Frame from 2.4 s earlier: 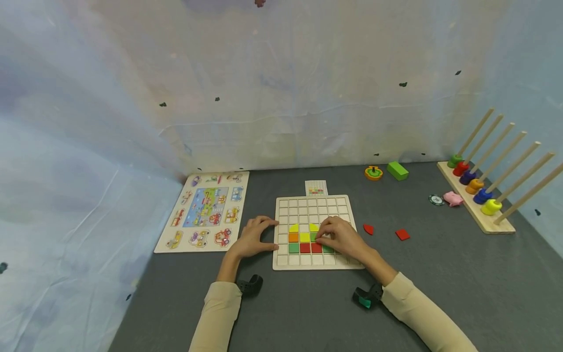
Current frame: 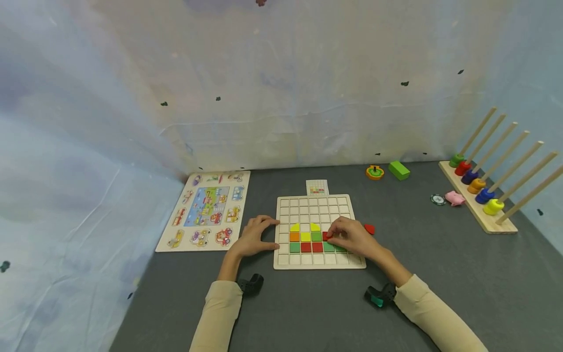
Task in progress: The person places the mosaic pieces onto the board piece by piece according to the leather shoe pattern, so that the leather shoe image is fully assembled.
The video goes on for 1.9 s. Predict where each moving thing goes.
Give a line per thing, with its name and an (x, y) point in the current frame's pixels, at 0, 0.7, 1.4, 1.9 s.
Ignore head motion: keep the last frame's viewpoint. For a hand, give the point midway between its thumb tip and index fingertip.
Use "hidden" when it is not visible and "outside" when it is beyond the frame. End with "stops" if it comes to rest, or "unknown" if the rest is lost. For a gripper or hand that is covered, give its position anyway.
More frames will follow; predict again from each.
red rounded wedge mosaic tile: (370, 229) (370, 228) (369, 228) (345, 231)
right hand: (325, 241) (339, 229) (367, 229) (342, 234)

